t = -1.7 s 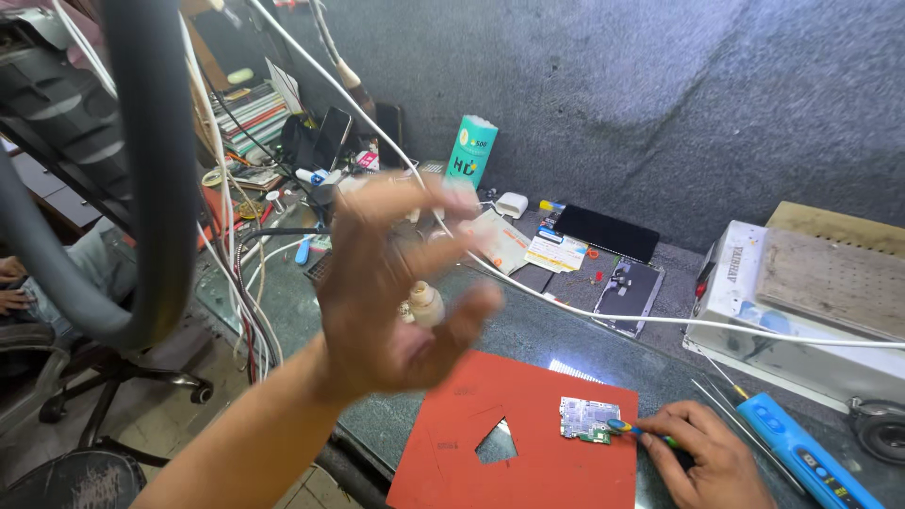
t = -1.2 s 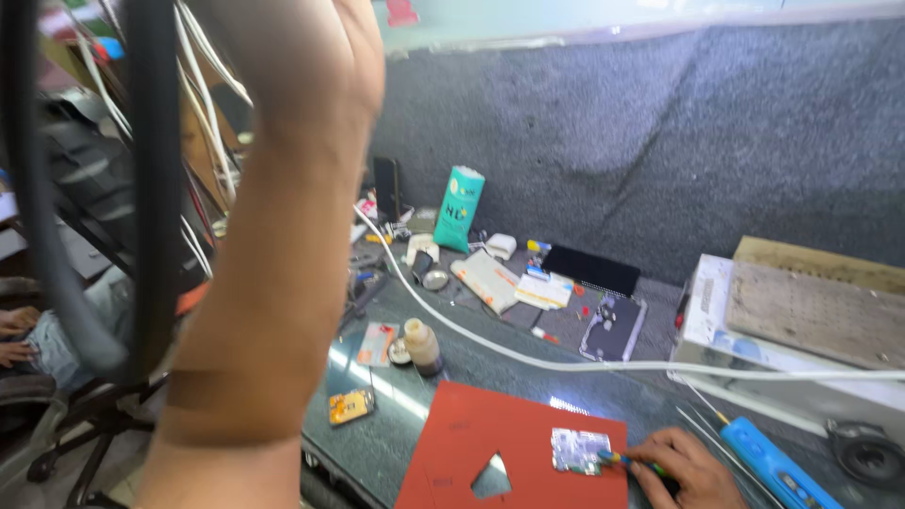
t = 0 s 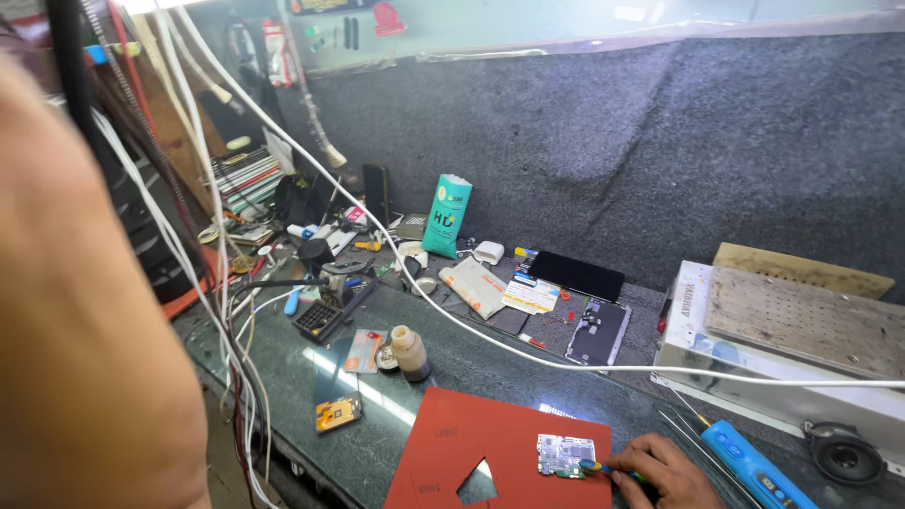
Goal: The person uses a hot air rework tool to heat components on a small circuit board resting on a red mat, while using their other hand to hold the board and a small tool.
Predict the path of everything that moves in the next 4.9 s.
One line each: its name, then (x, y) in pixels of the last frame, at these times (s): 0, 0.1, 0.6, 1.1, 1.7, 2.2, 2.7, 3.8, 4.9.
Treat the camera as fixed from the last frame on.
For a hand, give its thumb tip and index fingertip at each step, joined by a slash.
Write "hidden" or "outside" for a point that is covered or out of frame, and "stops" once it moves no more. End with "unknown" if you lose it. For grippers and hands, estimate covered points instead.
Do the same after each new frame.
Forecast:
black hot air gun with ribbed hose: hidden hidden (326, 444) (526, 487) (527, 462) (499, 437) (519, 450) (524, 467) (525, 470)
small green circuit board: (566, 455) (566, 455) (566, 455) (566, 455) (574, 494) outside outside outside outside
small brush with blue and green handle: (614, 471) (616, 473) (641, 456) outside stops
left hand: (253, 271)/(281, 283) (247, 281)/(277, 294) (174, 377)/(237, 383) (498, 472)/(494, 450) (550, 503)/(551, 475) (519, 451)/(527, 452) (545, 471)/(535, 462) (549, 486)/(549, 472) (547, 489)/(551, 475)
right hand: (616, 478)/(611, 460) (616, 478)/(612, 460) (636, 453)/(639, 446) outside/(569, 470) outside/(577, 480) outside/(588, 496) outside/(582, 508) outside outside

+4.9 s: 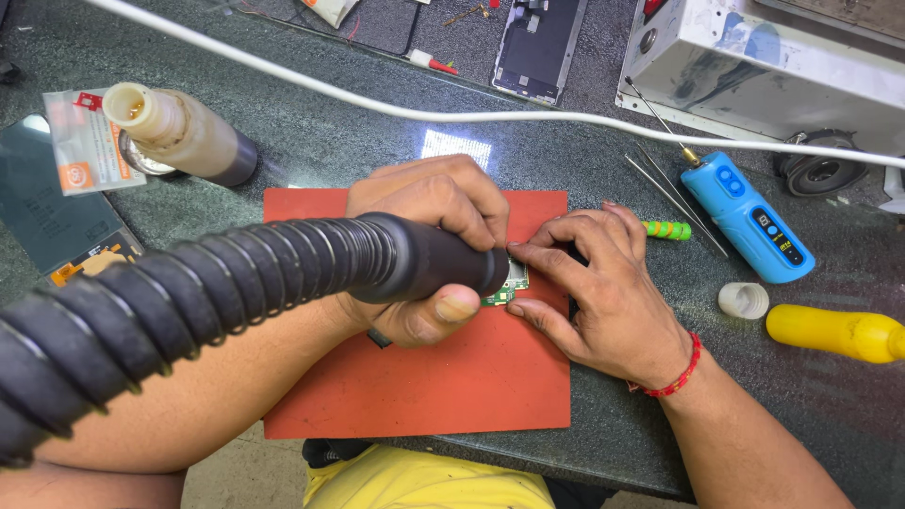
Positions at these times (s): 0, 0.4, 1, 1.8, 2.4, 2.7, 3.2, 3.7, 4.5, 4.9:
black hot air gun with ribbed hose: (427, 260) (437, 268) (427, 263) (440, 253) (438, 241) (449, 248) (446, 259) (451, 262) (455, 267) (458, 273)
small green circuit board: (511, 280) (514, 281) (525, 261) (529, 321) (570, 270) (585, 271) (576, 273) (576, 274) (581, 273) (584, 269)
left hand: (483, 306)/(475, 245) (484, 318)/(481, 253) (473, 302)/(477, 242) (469, 285)/(481, 231) (460, 273)/(475, 217) (438, 292)/(472, 217) (447, 308)/(477, 225) (451, 310)/(480, 226) (460, 313)/(484, 228) (469, 319)/(487, 238)
right hand: (516, 315)/(515, 253) (516, 313)/(518, 259) (523, 300)/(529, 245) (517, 304)/(534, 235) (515, 290)/(532, 230) (516, 296)/(532, 238) (513, 290)/(530, 229) stops

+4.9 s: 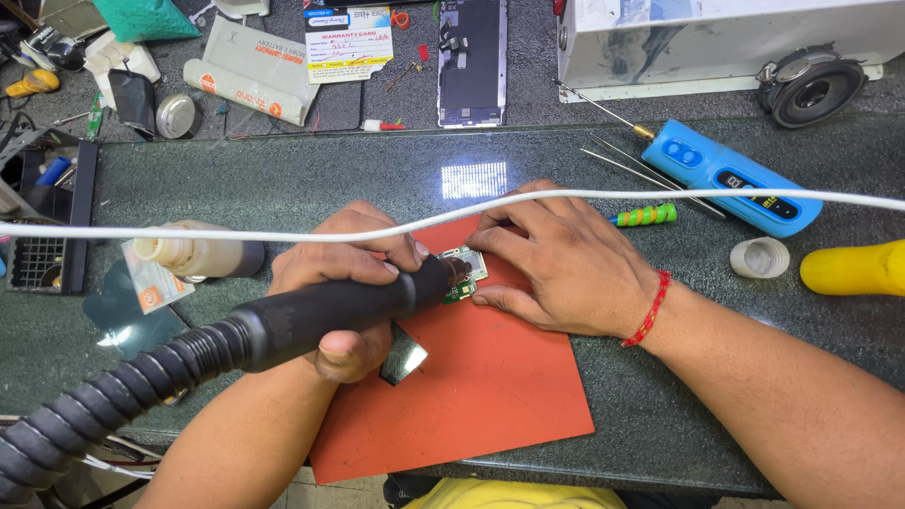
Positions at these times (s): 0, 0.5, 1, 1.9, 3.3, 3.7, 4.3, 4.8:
black hot air gun with ribbed hose: (346, 307) (347, 306) (352, 307) (356, 321) (332, 301) (332, 305) (340, 284) (338, 286)
left hand: (341, 343)/(389, 269) (342, 343)/(388, 266) (352, 351)/(394, 272) (353, 371)/(398, 284) (360, 329)/(390, 259) (345, 338)/(387, 268) (372, 313)/(382, 261) (366, 317)/(379, 261)
right hand: (480, 304)/(479, 243) (479, 304)/(480, 245) (479, 304)/(479, 243) (480, 304)/(478, 247) (480, 300)/(472, 244) (476, 300)/(466, 245) (468, 299)/(460, 242) (466, 299)/(460, 241)

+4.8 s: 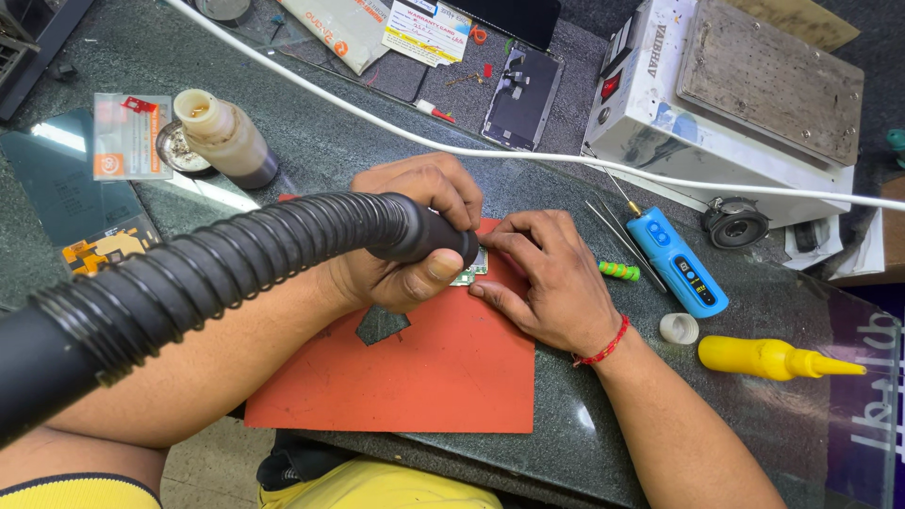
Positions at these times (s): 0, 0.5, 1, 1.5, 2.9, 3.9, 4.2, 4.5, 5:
black hot air gun with ribbed hose: (427, 235) (429, 234) (428, 229) (413, 223) (399, 200) (400, 200) (398, 197) stops
left hand: (465, 269)/(457, 228) (472, 271)/(457, 232) (474, 262)/(458, 227) (458, 253)/(448, 220) (437, 213)/(441, 194) stops

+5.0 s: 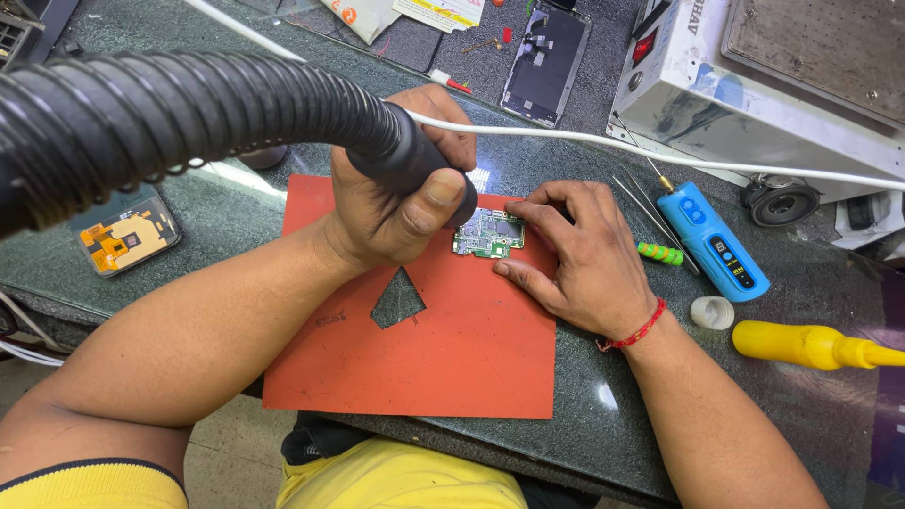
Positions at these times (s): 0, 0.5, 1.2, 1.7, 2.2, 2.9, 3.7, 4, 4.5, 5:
black hot air gun with ribbed hose: (413, 163) (419, 163) (421, 164) (420, 167) (420, 165) (420, 165) (432, 180) (420, 169) (416, 157) (420, 161)
left hand: (463, 183)/(460, 165) (468, 181)/(467, 165) (472, 182)/(468, 166) (472, 188)/(468, 171) (471, 182)/(467, 161) (466, 181)/(469, 164) (474, 207)/(474, 169) (471, 190)/(470, 167) (461, 174)/(466, 154) (466, 178)/(469, 162)

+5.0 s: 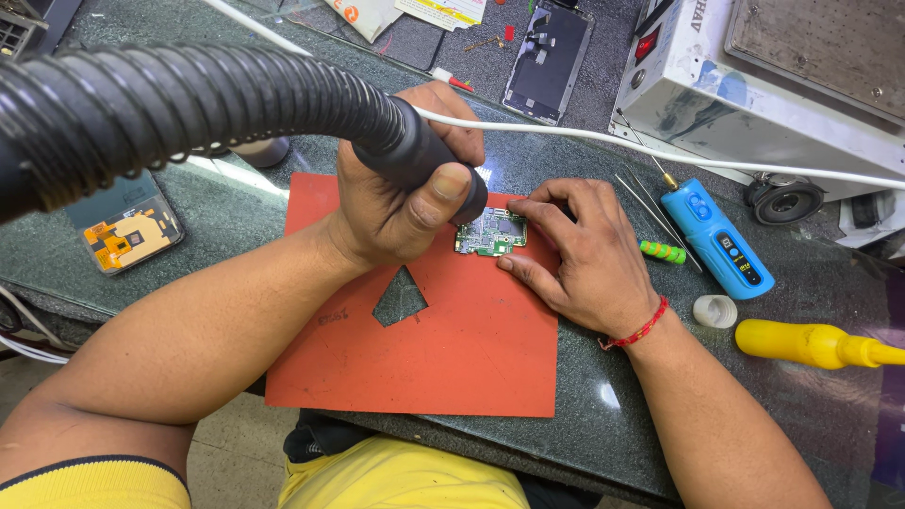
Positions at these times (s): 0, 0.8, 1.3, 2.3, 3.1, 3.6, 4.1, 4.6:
left hand: (467, 176)/(469, 160) (466, 177)/(466, 160) (465, 188)/(470, 177) stops

